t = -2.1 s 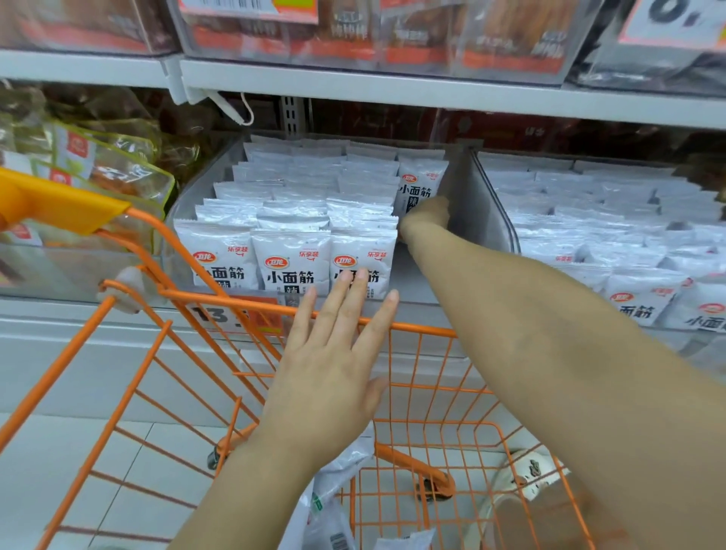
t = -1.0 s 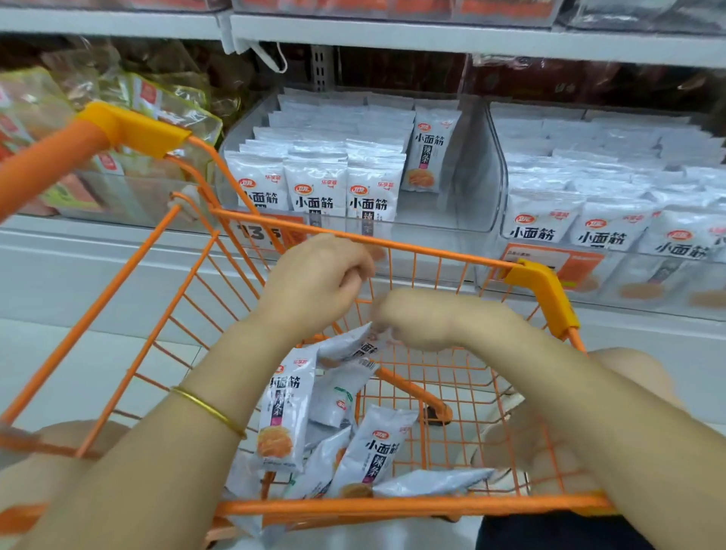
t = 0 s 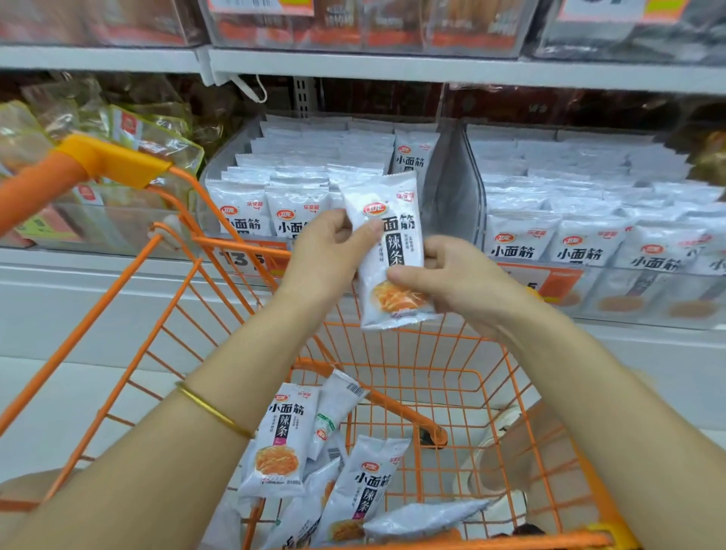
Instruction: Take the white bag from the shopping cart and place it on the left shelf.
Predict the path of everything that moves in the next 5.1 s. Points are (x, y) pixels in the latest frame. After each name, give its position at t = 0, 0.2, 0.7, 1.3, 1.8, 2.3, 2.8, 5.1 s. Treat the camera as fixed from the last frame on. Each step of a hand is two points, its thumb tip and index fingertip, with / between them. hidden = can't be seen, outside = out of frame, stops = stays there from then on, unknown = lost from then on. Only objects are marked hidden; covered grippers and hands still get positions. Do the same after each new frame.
white snack bag: (389, 249) (447, 175) (413, 181) (413, 176) (408, 183) (408, 183) (408, 183) hidden
white snack bag: (363, 490) (363, 490) (363, 490) (363, 490) (363, 490) (388, 417) (391, 362) hidden
left hand: (375, 219)/(381, 217) (368, 223)/(363, 195) (369, 267)/(374, 225) (367, 264)/(374, 223) (362, 271)/(372, 239) (387, 290)/(379, 299) (386, 295)/(380, 308) (372, 262)/(377, 219)
right hand: (384, 274)/(383, 263) (432, 190)/(444, 181) (427, 186)/(431, 181) (402, 194)/(413, 189) (372, 412)/(361, 388) (388, 388)/(401, 379) (391, 299)/(398, 301) unknown

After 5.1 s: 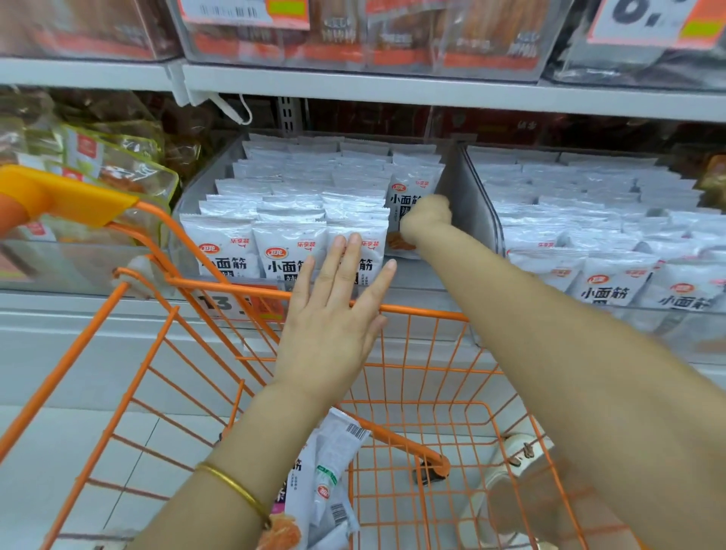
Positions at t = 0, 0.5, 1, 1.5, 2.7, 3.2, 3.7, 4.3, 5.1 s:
white snack bag: outside outside outside (418, 472) hidden (412, 222) (412, 240) (412, 240) hidden
white snack bag: (290, 499) (290, 499) (290, 499) (290, 499) (290, 499) (290, 499) (277, 506) (352, 431) (424, 249)
left hand: (378, 307)/(381, 256) (368, 328)/(381, 293) (414, 364)/(409, 360) (407, 457)/(406, 439) (368, 328)/(379, 276) (365, 321)/(379, 269) (332, 339)/(357, 317) (343, 316)/(319, 360) (400, 205)/(408, 207)

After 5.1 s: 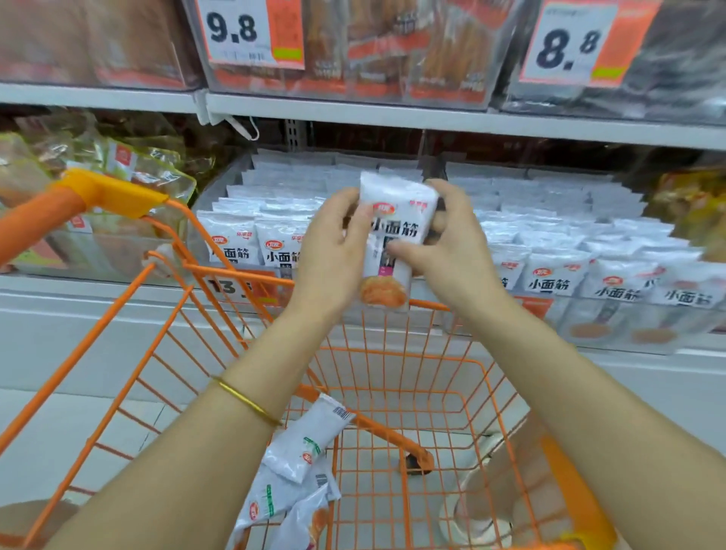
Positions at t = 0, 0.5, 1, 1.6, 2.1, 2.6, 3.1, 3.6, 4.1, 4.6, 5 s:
white snack bag: (309, 438) (309, 438) (309, 438) (309, 438) (293, 447) (385, 340) (366, 333) (412, 231) (386, 239) stops
left hand: (368, 202)/(376, 205) (372, 283)/(370, 246) (371, 281)/(369, 246) (322, 298)/(329, 283) (336, 300)/(321, 325) (348, 271)/(376, 309) (358, 289)/(359, 283) (376, 266)/(364, 240) (359, 314)/(374, 291) (349, 288)/(366, 277) (311, 299)/(326, 299)
right hand: (386, 245)/(425, 177) (406, 221)/(403, 192) (411, 229)/(415, 187) (349, 378)/(339, 367) (329, 424)/(311, 416) (386, 348)/(379, 315) (372, 390)/(366, 349) (427, 196)/(441, 188) (413, 214)/(409, 207) (427, 221)/(418, 197) (304, 480)/(298, 441)

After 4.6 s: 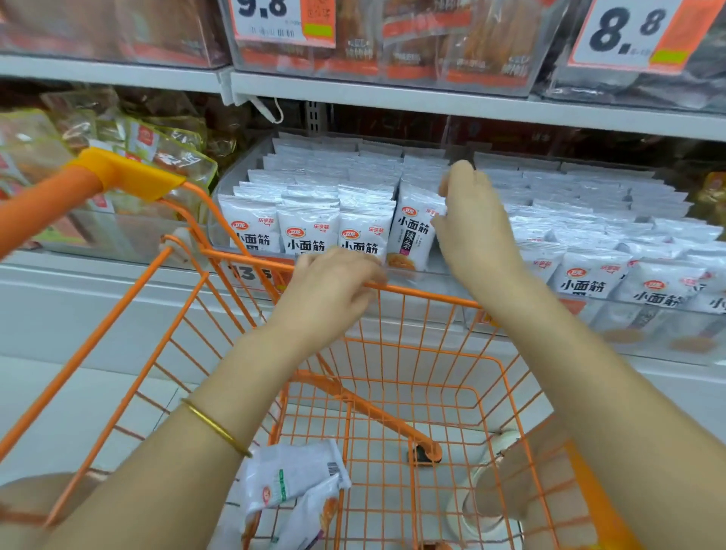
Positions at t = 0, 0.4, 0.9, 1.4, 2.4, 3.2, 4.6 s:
white snack bag: (293, 472) (293, 472) (298, 449) (399, 369) (406, 298) (415, 222) (404, 251)
white snack bag: (309, 516) (309, 516) (309, 516) (309, 516) (309, 516) (309, 516) (334, 431)
left hand: (370, 282)/(388, 271) (332, 293)/(346, 293) (340, 303)/(352, 302) (374, 305)/(371, 315) (387, 254)/(376, 223) (364, 296)/(374, 275) (358, 295)/(352, 302)
right hand: (455, 215)/(447, 190) (317, 474)/(311, 434) (284, 464)/(282, 428) (408, 370)/(358, 349) (417, 255)/(420, 242) (442, 184)/(445, 173) (377, 420)/(377, 417)

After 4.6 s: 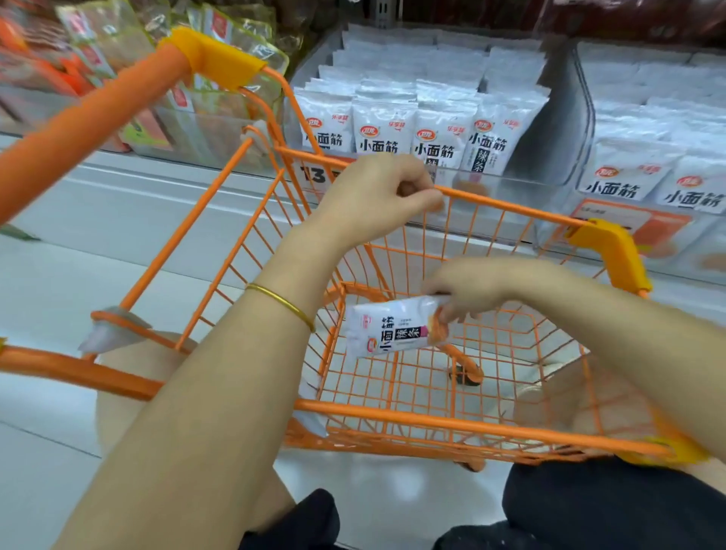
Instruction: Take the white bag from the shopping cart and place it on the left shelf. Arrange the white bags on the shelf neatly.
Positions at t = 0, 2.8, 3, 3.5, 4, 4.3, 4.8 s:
white snack bag: (397, 325) (496, 150) (496, 150) (496, 150) (496, 150) (496, 150) hidden
white snack bag: (311, 408) (311, 408) (311, 408) (312, 389) (364, 291) (439, 245) (532, 90)
left hand: (438, 190)/(430, 199) (394, 149)/(396, 142) (398, 147)/(405, 146) (398, 153)/(409, 165) (380, 199)/(384, 233) (429, 171)/(427, 178) (497, 45)/(490, 60)
right hand: (438, 321)/(440, 317) (320, 381)/(314, 373) (322, 370)/(314, 364) (322, 373)/(316, 369) (366, 273)/(366, 269) (435, 188)/(405, 197) (482, 171)/(501, 131)

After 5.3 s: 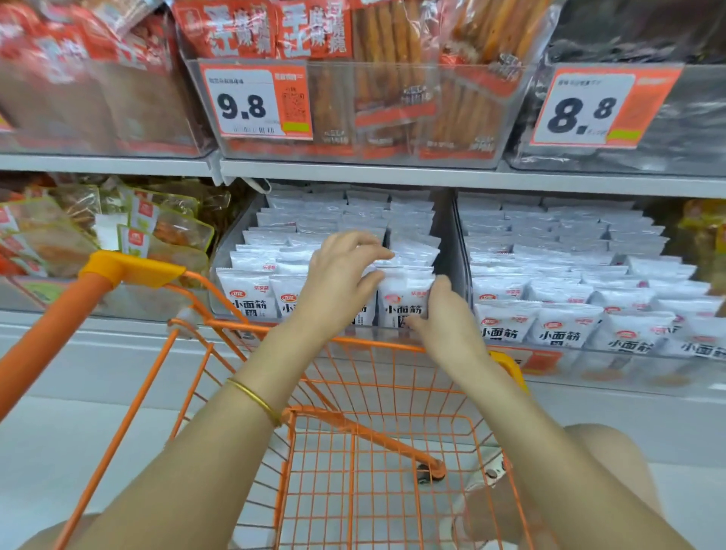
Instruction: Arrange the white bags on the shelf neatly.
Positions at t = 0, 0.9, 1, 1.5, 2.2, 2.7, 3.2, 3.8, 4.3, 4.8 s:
left hand: (378, 270)/(386, 255) (396, 255)/(406, 260) (390, 250)/(401, 249) (364, 250)/(362, 225) (331, 243)/(325, 220) (325, 246)/(319, 221) (317, 252)/(312, 232) (284, 240)/(274, 226) (314, 231)/(305, 218) (369, 225)/(368, 200)
right hand: (409, 309)/(428, 294) (386, 299)/(421, 279) (392, 272)/(433, 251) (407, 246)/(425, 242) (413, 244)/(431, 237) (403, 246)/(425, 218) (368, 280)/(390, 246) (321, 245)/(339, 223) (345, 237)/(363, 219) (406, 222)/(434, 200)

